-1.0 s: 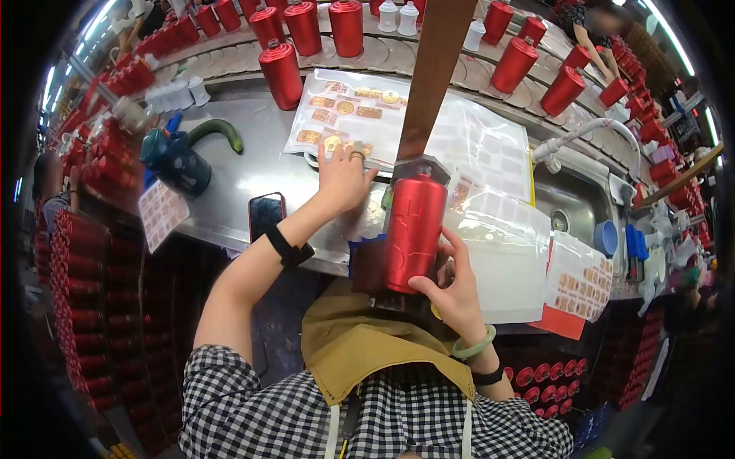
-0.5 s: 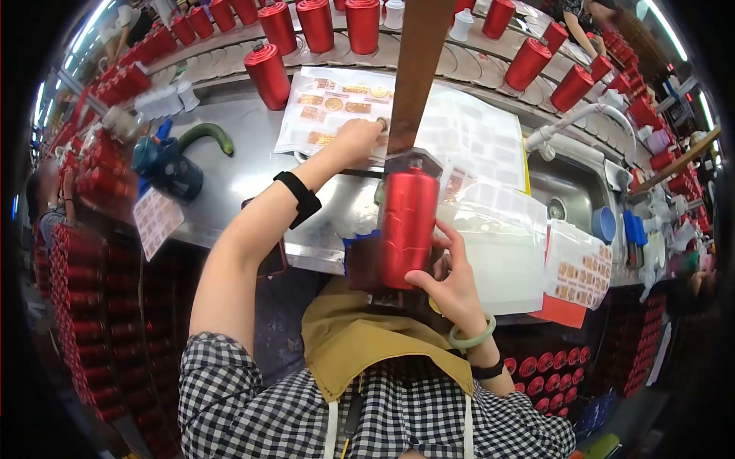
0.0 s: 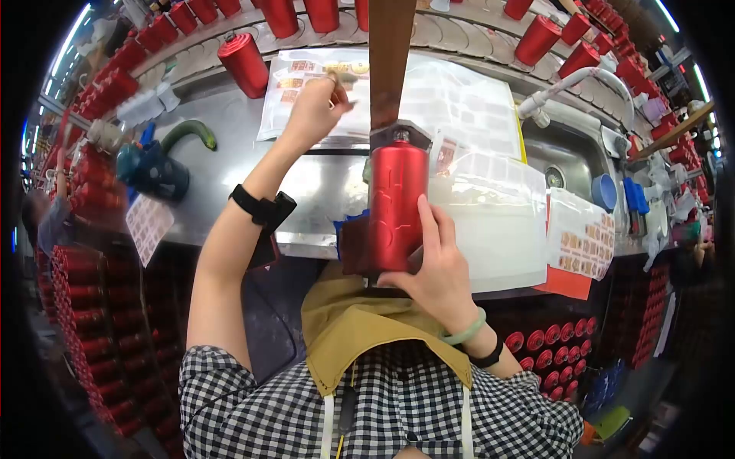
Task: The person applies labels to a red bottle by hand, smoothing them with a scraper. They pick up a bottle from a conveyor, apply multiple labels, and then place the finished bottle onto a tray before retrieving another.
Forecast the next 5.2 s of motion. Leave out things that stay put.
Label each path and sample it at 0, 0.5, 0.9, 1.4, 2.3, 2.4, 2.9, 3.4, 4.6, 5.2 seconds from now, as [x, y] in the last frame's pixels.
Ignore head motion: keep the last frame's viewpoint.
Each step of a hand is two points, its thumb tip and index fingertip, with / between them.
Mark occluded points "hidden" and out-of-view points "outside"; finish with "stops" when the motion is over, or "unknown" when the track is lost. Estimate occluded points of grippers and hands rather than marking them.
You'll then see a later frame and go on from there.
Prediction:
clear label with gold emblem: [315, 126] [327, 132] [335, 154] [403, 227] [397, 238] [397, 239] [397, 239] [397, 238] [399, 238] [406, 236]
small dark scraper: [446, 242] [455, 239] [463, 237] [470, 229] [458, 234] [456, 234] [454, 231] [453, 231] [465, 228] [454, 237]
left hand: [349, 107]/[344, 95] [317, 114]/[314, 87] [327, 143]/[317, 103] [352, 209]/[340, 169] [362, 224]/[366, 208] [369, 230]/[366, 211] [370, 232]/[366, 212] [371, 229]/[366, 214] [374, 229]/[365, 206] [372, 227]/[361, 210]
right hand: [392, 270]/[426, 199] [395, 260]/[430, 201] [421, 265]/[435, 204] [437, 237]/[435, 234] [429, 236]/[428, 234] [429, 236]/[427, 234] [429, 233]/[426, 231] [428, 232]/[424, 231] [429, 238]/[439, 208] [416, 253]/[428, 205]

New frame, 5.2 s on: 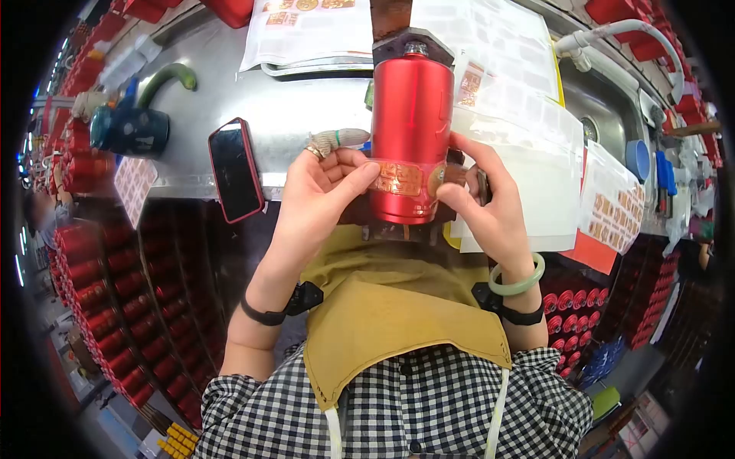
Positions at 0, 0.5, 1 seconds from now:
left hand: [371, 167]/[357, 145] [367, 163]/[359, 133] [382, 171]/[371, 114]
right hand: [429, 204]/[448, 140] [432, 178]/[439, 134] [428, 182]/[438, 135]

